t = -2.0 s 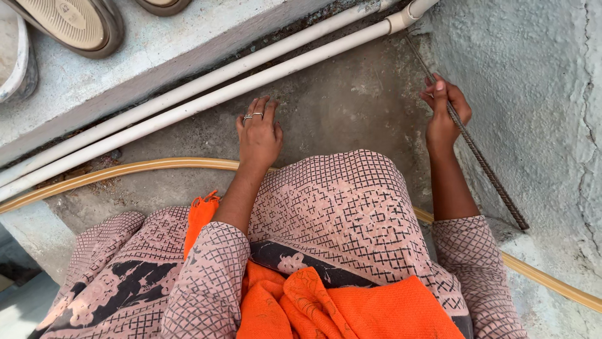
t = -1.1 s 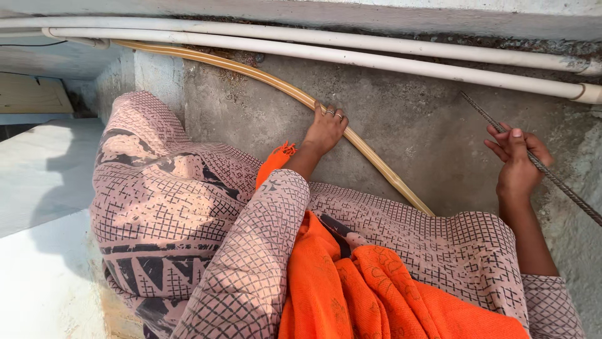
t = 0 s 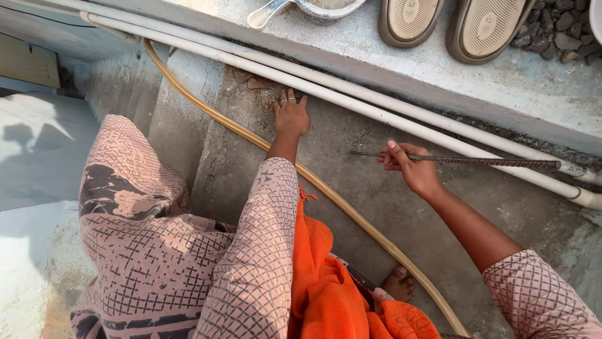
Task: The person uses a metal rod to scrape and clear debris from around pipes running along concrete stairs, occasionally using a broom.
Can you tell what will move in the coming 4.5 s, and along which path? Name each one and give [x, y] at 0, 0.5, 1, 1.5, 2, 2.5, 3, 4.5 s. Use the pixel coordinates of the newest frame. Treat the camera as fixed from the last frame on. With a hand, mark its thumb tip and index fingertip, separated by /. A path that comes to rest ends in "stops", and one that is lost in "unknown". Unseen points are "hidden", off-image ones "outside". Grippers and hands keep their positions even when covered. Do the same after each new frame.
ribbed metal rod: [451, 160] [441, 176] [449, 193] [479, 169] [372, 136] [385, 112] [322, 42] [361, 59]
left hand: [305, 114]/[303, 96] [322, 110]/[321, 103] [536, 84]/[541, 33] [333, 161]/[344, 128] [319, 111]/[323, 109] [311, 104]/[299, 76] [318, 92]/[322, 65] [325, 99]/[325, 68]
right hand: [391, 143]/[385, 162] [391, 150]/[383, 163] [400, 170]/[392, 181] [412, 143]/[396, 161] [368, 156]/[375, 150] [374, 117]/[371, 104] [323, 49]/[300, 42] [364, 63]/[334, 53]

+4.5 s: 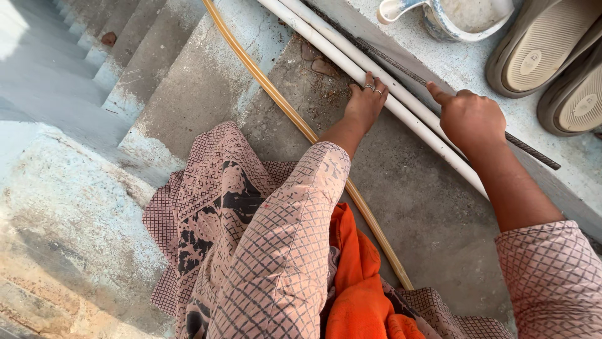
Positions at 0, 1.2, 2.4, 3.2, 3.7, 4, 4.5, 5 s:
ribbed metal rod: [456, 104] [493, 118] [476, 98] [406, 65] [443, 73] [416, 75] [441, 75] [449, 66]
left hand: [373, 112]/[387, 82] [374, 107]/[396, 80] [383, 98]/[398, 70] [385, 93]/[386, 86] [387, 94]/[400, 72] [389, 86]/[390, 76] [385, 92]/[398, 72] [378, 96]/[400, 72]
right hand: [458, 109]/[428, 83] [488, 115]/[464, 98] [459, 94]/[432, 72] [391, 75]/[380, 47] [421, 67]/[401, 46] [400, 76]/[384, 48] [418, 70]/[401, 43] [425, 66]/[404, 43]

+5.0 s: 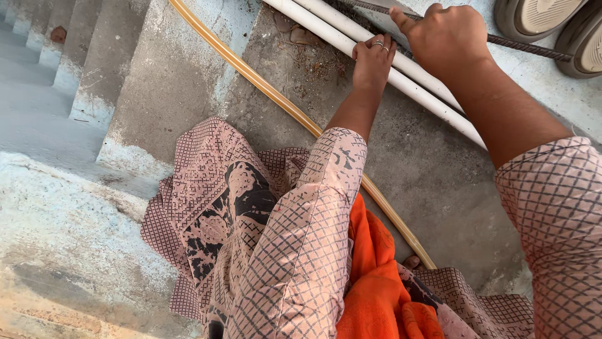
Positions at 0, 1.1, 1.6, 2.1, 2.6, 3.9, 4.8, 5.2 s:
ribbed metal rod: [451, 30] [531, 77] [455, 50] [488, 83] [541, 89] [489, 76] [467, 81] [501, 81]
left hand: [370, 70]/[393, 39] [363, 89]/[397, 53] [389, 68]/[401, 34] [382, 88]/[402, 43] [381, 89]/[401, 42] [393, 89]/[418, 43] [382, 70]/[390, 51] [381, 80]/[388, 51]
right hand: [424, 33]/[397, 7] [538, 86]/[494, 55] [446, 53]/[418, 27] [488, 86]/[452, 59] [522, 89]/[494, 69] [476, 67]/[474, 64] [449, 74]/[456, 90] [474, 75]/[482, 81]

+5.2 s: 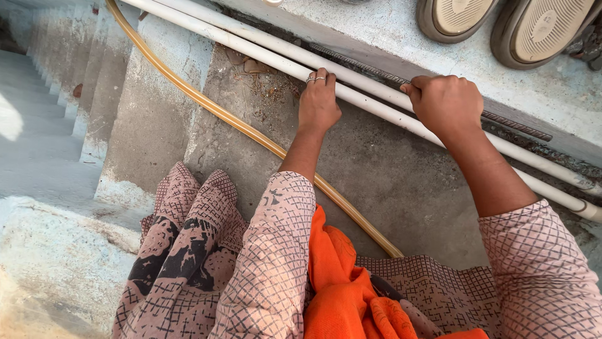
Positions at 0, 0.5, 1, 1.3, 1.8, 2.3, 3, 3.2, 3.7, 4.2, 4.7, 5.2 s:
ribbed metal rod: [431, 92] [381, 44] [472, 84] [453, 81] [339, 48] [411, 65] [442, 121] [439, 166] [365, 159] [337, 131] [323, 133] [362, 139]
left hand: [329, 105]/[329, 78] [333, 100]/[332, 76] [330, 100]/[332, 77] [332, 102]/[332, 79] [332, 103]/[334, 77] [333, 101]/[334, 79] [334, 106]/[334, 80] [320, 107]/[327, 76] [257, 137]/[254, 117] [247, 124]/[239, 103] [237, 124]/[235, 105] [233, 122]/[232, 103]
right hand: [402, 90]/[416, 94] [345, 48]/[338, 38] [428, 83]/[426, 80] [439, 77]/[410, 62] [322, 57]/[300, 32] [395, 66]/[362, 51] [430, 123]/[417, 104] [455, 189]/[457, 169] [368, 171]/[372, 162] [335, 135]/[340, 126] [337, 151]/[335, 139] [362, 148]/[366, 136]

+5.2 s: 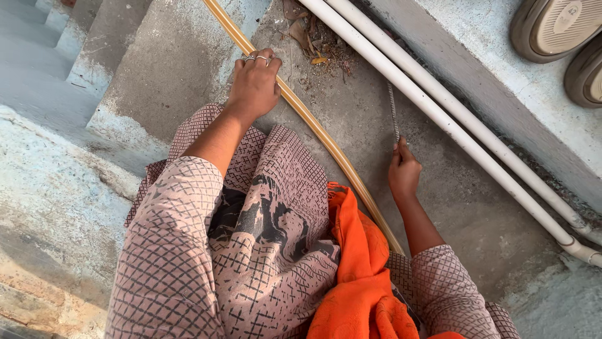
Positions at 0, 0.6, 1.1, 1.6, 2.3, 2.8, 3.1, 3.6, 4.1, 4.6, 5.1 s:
ribbed metal rod: [397, 139] [384, 119] [371, 138] [355, 96] [364, 116] [395, 141] [370, 89] [356, 99] [375, 152] [406, 150] [355, 122]
pile of dry leaves and dirt: [320, 45] [320, 45] [307, 49] [306, 53] [302, 58] [298, 66] [296, 63] [297, 70] [315, 112] [323, 123] [328, 118]
left hand: [273, 86]/[277, 65] [277, 87]/[279, 65] [272, 89]/[276, 66] [272, 91]/[275, 68] [263, 89]/[264, 67] [247, 77]/[243, 55] [249, 75]/[247, 57] [249, 77]/[246, 58] [260, 87]/[263, 72] [265, 85]/[269, 70] [262, 91]/[266, 77]
right hand: [395, 148]/[401, 137] [383, 132]/[388, 119] [376, 155]/[378, 143] [355, 107]/[358, 94] [364, 123]/[366, 108] [398, 150]/[396, 137] [376, 100]/[374, 86] [364, 113]/[360, 96] [383, 163]/[376, 147] [407, 162]/[411, 148] [366, 135]/[361, 118]

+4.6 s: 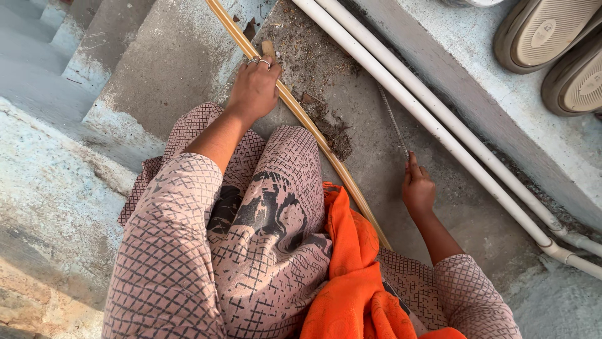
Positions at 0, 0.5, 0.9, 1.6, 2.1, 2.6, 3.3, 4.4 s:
ribbed metal rod: [406, 153] [358, 125] [378, 129] [378, 118] [357, 102] [367, 114] [382, 121] [373, 111]
left hand: [272, 86]/[277, 71] [269, 91]/[274, 78] [270, 90]/[275, 77] [270, 93]/[273, 75] [264, 92]/[268, 76] [266, 92]/[269, 77] [283, 91]/[291, 71] [283, 91]/[289, 75]
right hand: [408, 166]/[411, 152] [368, 138]/[364, 121] [388, 147]/[387, 130] [378, 133]/[380, 116] [369, 115]/[363, 96] [377, 126]/[369, 108] [393, 146]/[391, 125] [375, 125]/[378, 105]

